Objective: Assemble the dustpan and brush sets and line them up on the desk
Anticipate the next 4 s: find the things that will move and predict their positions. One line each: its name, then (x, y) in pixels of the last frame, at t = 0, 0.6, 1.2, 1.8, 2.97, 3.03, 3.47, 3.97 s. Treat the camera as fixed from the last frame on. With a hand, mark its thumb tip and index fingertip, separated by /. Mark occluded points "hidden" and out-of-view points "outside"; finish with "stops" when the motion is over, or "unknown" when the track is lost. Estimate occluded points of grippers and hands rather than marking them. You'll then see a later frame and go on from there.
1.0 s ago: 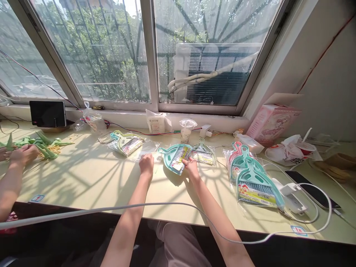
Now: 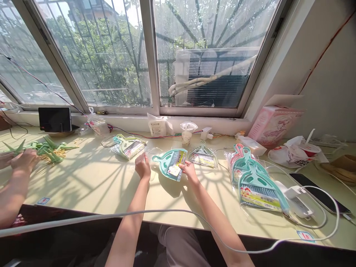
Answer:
teal dustpan and brush set with label: (171, 163) (175, 154) (181, 152) (178, 150) (180, 151) (181, 151) (183, 152) (169, 152)
clear plastic bag: (151, 154) (167, 150) (177, 149) (176, 149) (180, 151) (181, 151) (183, 153) (169, 154)
left hand: (145, 156)/(147, 152) (163, 158)/(159, 151) (180, 158)/(177, 151) (177, 158)/(166, 146) (181, 162)/(175, 153) (180, 162)/(175, 153) (184, 164)/(181, 160) unknown
right hand: (176, 162)/(180, 161) (179, 159)/(183, 160) (184, 157)/(187, 157) (183, 156)/(185, 157) (187, 156)/(186, 155) (185, 156)/(185, 155) (188, 153)/(188, 158) (187, 158)/(185, 156)

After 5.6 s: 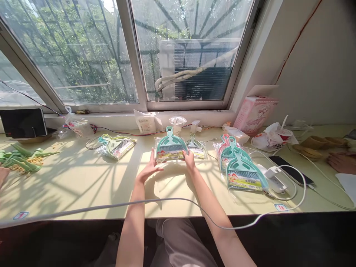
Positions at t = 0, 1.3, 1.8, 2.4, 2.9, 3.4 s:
teal dustpan and brush set with label: (170, 147) (198, 141) (192, 149) (191, 153) stops
clear plastic bag: (170, 149) (197, 143) (192, 151) (191, 155) stops
left hand: (167, 168)/(160, 147) (186, 154)/(186, 158) (185, 159)/(184, 158) (179, 157)/(179, 158) (179, 155)/(179, 156) (174, 148)/(173, 146)
right hand: (180, 148)/(181, 149) (205, 150)/(205, 150) (201, 153)/(201, 154) (200, 156)/(200, 153) stops

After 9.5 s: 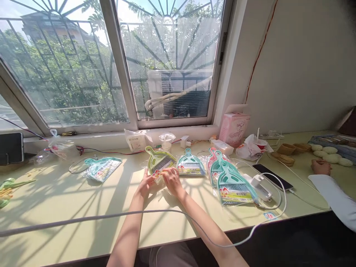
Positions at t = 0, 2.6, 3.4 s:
lime green dustpan: (160, 162) (160, 166) (149, 164)
lime green brush with grey bristles: (162, 162) (161, 166) (152, 164)
colorful paper label card: (165, 170) (166, 174) (160, 196)
clear plastic bag: (160, 165) (95, 176) (95, 176)
left hand: (156, 177)/(151, 165) (155, 167)/(156, 165) (152, 172)/(154, 166)
right hand: (165, 175)/(159, 174) (167, 169)/(170, 171) (166, 174)/(164, 172)

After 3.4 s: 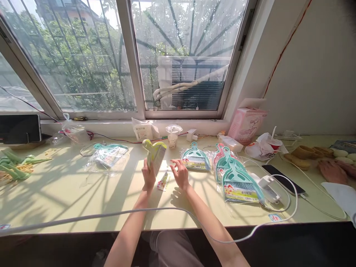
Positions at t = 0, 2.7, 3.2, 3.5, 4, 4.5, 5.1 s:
lime green dustpan: (155, 154) (157, 174) (157, 174) (158, 173) (159, 172) (160, 172) (159, 168)
lime green brush with grey bristles: (157, 155) (197, 188) stops
left hand: (157, 163)/(159, 157) (144, 165)/(146, 163) (144, 165)/(146, 164) (145, 164)/(147, 163) (148, 164)/(149, 163) (152, 163)/(151, 166) (151, 158)/(149, 161)
right hand: (171, 166)/(169, 163) outside/(113, 256) outside unknown

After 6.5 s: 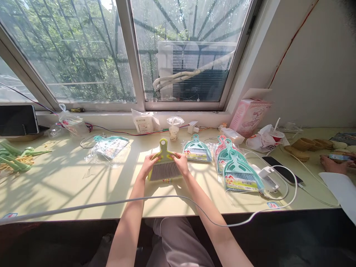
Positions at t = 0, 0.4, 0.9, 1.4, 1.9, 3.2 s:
lime green dustpan: (165, 165) (156, 153) (140, 150) (160, 155) (164, 157) (160, 156)
lime green brush with grey bristles: (165, 165) (157, 155) (143, 150) (161, 154) (165, 155) (161, 156)
colorful paper label card: (166, 181) (166, 181) (162, 171) (166, 161) (168, 164) (164, 160)
left hand: (163, 156)/(162, 156) (146, 147)/(146, 149) (140, 153)/(141, 152) (160, 157)/(156, 149) (163, 158)/(160, 150) (137, 153)/(131, 148)
right hand: (169, 155)/(167, 155) (176, 148)/(170, 150) (162, 164)/(162, 165) (170, 154)/(168, 154) (172, 156)/(171, 151) (165, 160)/(169, 159)

